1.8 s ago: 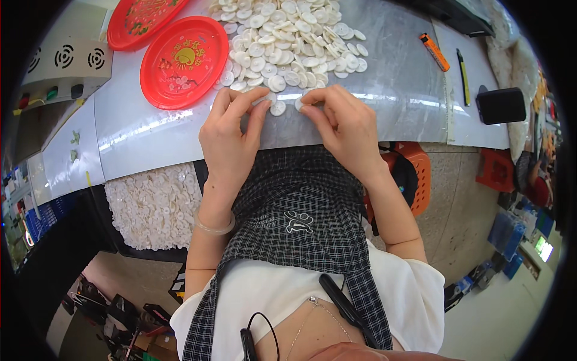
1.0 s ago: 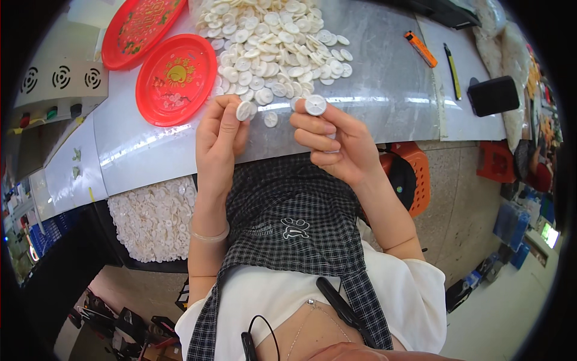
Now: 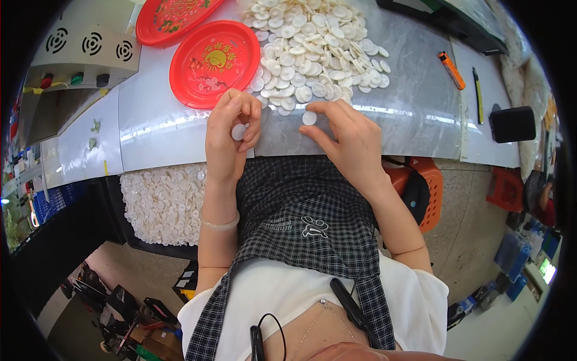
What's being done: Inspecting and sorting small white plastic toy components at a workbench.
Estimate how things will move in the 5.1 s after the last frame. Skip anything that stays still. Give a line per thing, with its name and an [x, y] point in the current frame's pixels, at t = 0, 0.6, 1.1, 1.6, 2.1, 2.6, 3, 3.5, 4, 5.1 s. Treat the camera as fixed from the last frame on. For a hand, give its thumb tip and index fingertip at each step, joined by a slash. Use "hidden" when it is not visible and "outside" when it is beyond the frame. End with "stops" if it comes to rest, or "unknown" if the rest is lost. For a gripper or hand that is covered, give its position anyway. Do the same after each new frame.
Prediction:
white plastic gear: [309, 117] [334, 117] [379, 110] hidden hidden hidden hidden hidden hidden hidden
white plastic gear: hidden [303, 97] [299, 94] [298, 126] [304, 133] [300, 132] [271, 127] hidden hidden hidden
white plastic gear: hidden hidden [337, 106] [335, 106] [361, 105] [351, 119] [349, 120] [372, 115] hidden hidden
white plastic gear: hidden hidden hidden hidden [296, 103] [296, 103] [296, 103] [296, 103] [301, 81] [308, 121]
white plastic gear: hidden hidden hidden hidden hidden hidden hidden hidden [351, 108] [371, 106]
left hand: [237, 96]/[246, 112] [309, 105]/[304, 90] [303, 100]/[287, 110] [304, 130]/[305, 112] [314, 146]/[312, 123] [308, 139]/[309, 125] [298, 124]/[292, 119] [307, 105]/[305, 90] [295, 82]/[298, 75] [297, 119]/[314, 115]
right hand: [306, 129]/[314, 108] [324, 132]/[338, 108] [360, 117]/[370, 102] [335, 118]/[338, 103] [363, 109]/[360, 103] [340, 131]/[349, 110] [333, 135]/[348, 111] [360, 124]/[367, 106] [353, 114]/[358, 105] [373, 102]/[365, 109]

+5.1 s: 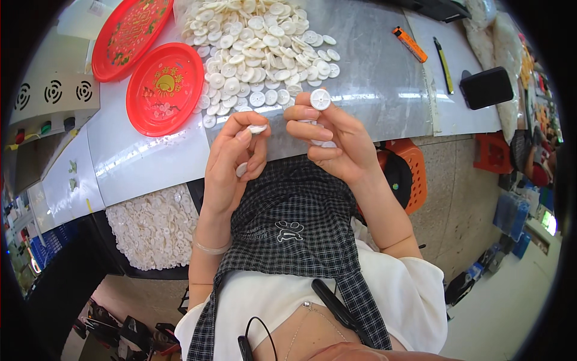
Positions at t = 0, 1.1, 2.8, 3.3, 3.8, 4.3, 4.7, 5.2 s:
white plastic gear: [257, 129] [239, 131] hidden hidden hidden hidden hidden hidden
white plastic gear: hidden hidden [278, 97] [279, 109] [307, 107] [315, 103] [313, 109] [321, 109]
white plastic gear: hidden [259, 98] [259, 98] [259, 98] [274, 100] [285, 122] [261, 119] hidden
left hand: [245, 130]/[263, 121] [244, 134]/[246, 112] [272, 141]/[258, 121] [252, 114]/[246, 105] [272, 115]/[261, 100] [279, 137]/[272, 114] [265, 132]/[254, 110] [205, 121]/[227, 124]
right hand: [321, 95]/[313, 104] [307, 115]/[311, 99] [284, 110]/[286, 94] [280, 119]/[282, 101] [313, 97]/[316, 106] [319, 95]/[322, 106] [325, 98]/[327, 110] [335, 95]/[318, 101]

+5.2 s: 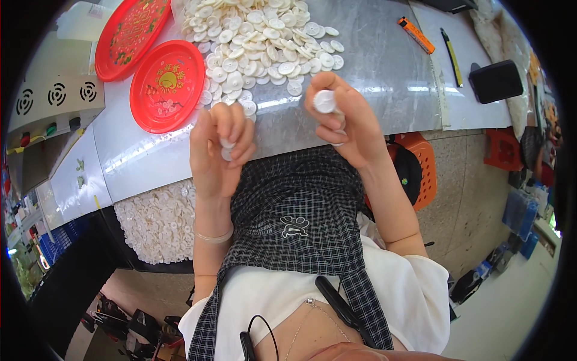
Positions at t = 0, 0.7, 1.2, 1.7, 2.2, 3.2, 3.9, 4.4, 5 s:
white plastic gear: [248, 107] [251, 108] [261, 117] [272, 122] hidden hidden hidden hidden hidden
white plastic gear: [294, 88] [297, 89] [301, 92] [343, 85] hidden hidden hidden hidden hidden
white plastic gear: hidden hidden hidden hidden [248, 117] [301, 87] [301, 92] hidden hidden
white plastic gear: hidden hidden hidden hidden hidden [263, 119] [236, 119] [162, 158] hidden
left hand: [206, 115]/[228, 118] [259, 116]/[239, 108] [264, 130]/[264, 112] [275, 136]/[266, 111] [184, 122]/[200, 126] [255, 122]/[251, 122] [227, 119]/[240, 126] [159, 159]/[167, 159] [110, 239]/[121, 227]
right hand: [338, 87]/[321, 94] [298, 102]/[294, 80] [299, 108]/[300, 84] [361, 77]/[331, 79] [260, 121]/[260, 112] [307, 80]/[291, 93] [305, 81]/[296, 98] [237, 100]/[230, 132] [149, 223]/[151, 225]

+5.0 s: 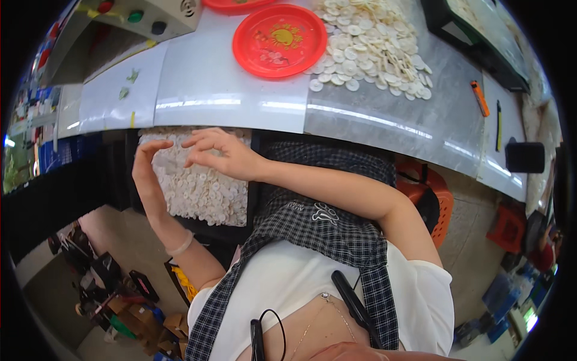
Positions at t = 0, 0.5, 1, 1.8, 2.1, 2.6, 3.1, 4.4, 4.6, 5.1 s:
white plastic gear: hidden hidden [358, 98] [391, 105] [387, 104] hidden hidden hidden hidden hidden
white plastic gear: hidden hidden [340, 100] [349, 111] [354, 113] [349, 110] hidden hidden hidden hidden
white plastic gear: hidden hidden hidden hidden hidden hidden [329, 102] [293, 159] [294, 157] [299, 143]
left hand: [140, 157]/[157, 152] [316, 104]/[318, 77] [341, 110]/[339, 98] [352, 125]/[347, 94] [354, 127]/[348, 92] [347, 119]/[339, 82] [329, 115]/[326, 94] [303, 165]/[296, 153] [304, 161]/[297, 161] [292, 115]/[310, 139]
right hand: [195, 158]/[192, 162] [348, 95]/[351, 85] [368, 109]/[372, 102] [396, 103]/[382, 102] [392, 105]/[377, 101] [387, 108]/[384, 103] [363, 107]/[365, 96] [363, 108]/[369, 90] [359, 110]/[367, 92] [356, 114]/[357, 103]

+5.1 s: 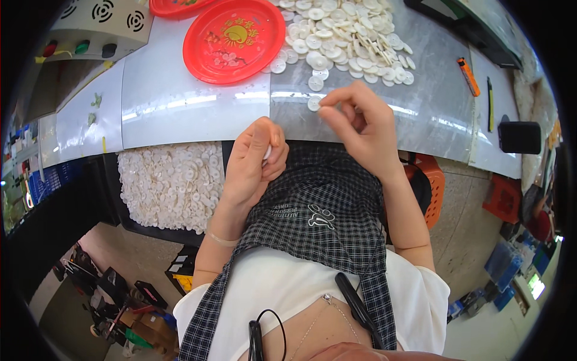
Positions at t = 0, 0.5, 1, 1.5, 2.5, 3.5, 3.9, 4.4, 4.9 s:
white plastic gear: [267, 152] [280, 148] [263, 112] hidden hidden hidden hidden hidden hidden
white plastic gear: [315, 104] [319, 101] [323, 105] [337, 102] hidden hidden hidden hidden hidden
white plastic gear: [316, 83] [316, 83] [316, 83] [314, 87] [308, 117] [311, 108] [260, 96] hidden hidden
white plastic gear: hidden hidden hidden hidden [300, 71] [300, 71] [304, 79] [340, 80] [361, 81]
white plastic gear: hidden hidden hidden hidden hidden hidden hidden [295, 75] [317, 94]
left hand: [256, 122]/[278, 145] [308, 150]/[302, 137] [298, 112]/[295, 100] [320, 97]/[308, 80] [316, 129]/[304, 104] [322, 124]/[317, 97] [274, 107]/[261, 85] [295, 91]/[287, 75] [322, 108]/[313, 87]
right hand: [329, 110]/[329, 98] [320, 113]/[324, 100] [326, 115]/[327, 102] [335, 111]/[343, 93] [325, 95]/[328, 84] [334, 99]/[335, 83] [309, 88]/[310, 78] [346, 80]/[338, 84] [366, 81]/[347, 86]

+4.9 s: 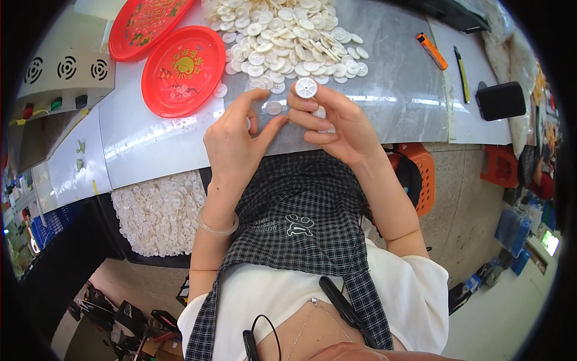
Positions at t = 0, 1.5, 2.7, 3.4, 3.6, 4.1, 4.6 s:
white plastic gear: [273, 107] [260, 135] hidden hidden hidden hidden hidden
white plastic gear: hidden hidden [266, 93] [266, 119] [279, 126] [281, 129] [229, 120]
white plastic gear: hidden hidden [298, 91] [314, 90] [321, 91] [328, 103] hidden
left hand: [281, 120]/[267, 102] [277, 139]/[276, 127] [269, 103]/[261, 88] [270, 125]/[268, 111] [291, 138]/[278, 114] [295, 143]/[280, 117] [233, 118]/[237, 103]
right hand: [315, 85]/[295, 95] [304, 97]/[308, 100] [359, 84]/[342, 95] [320, 90]/[308, 92] [328, 86]/[309, 98] [336, 88]/[319, 98] [293, 92]/[295, 85]

